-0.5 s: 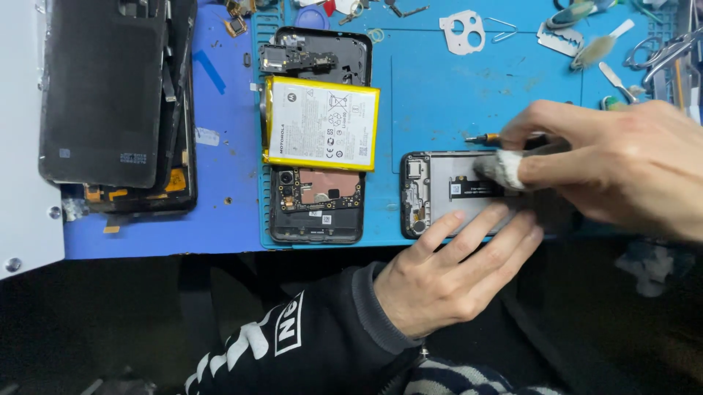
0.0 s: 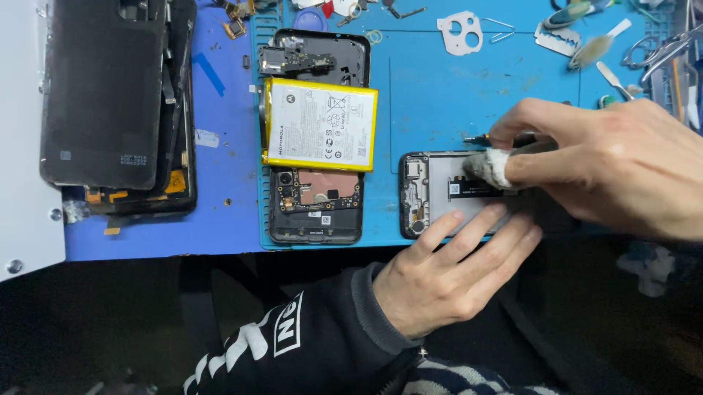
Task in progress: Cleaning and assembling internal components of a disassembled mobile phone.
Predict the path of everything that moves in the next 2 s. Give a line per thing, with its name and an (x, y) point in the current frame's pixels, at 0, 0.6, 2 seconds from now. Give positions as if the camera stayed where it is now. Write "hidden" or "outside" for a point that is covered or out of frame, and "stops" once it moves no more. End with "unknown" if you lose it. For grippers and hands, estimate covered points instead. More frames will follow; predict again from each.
crumpled white cleaning cloth: (489, 168) (492, 169) (506, 175)

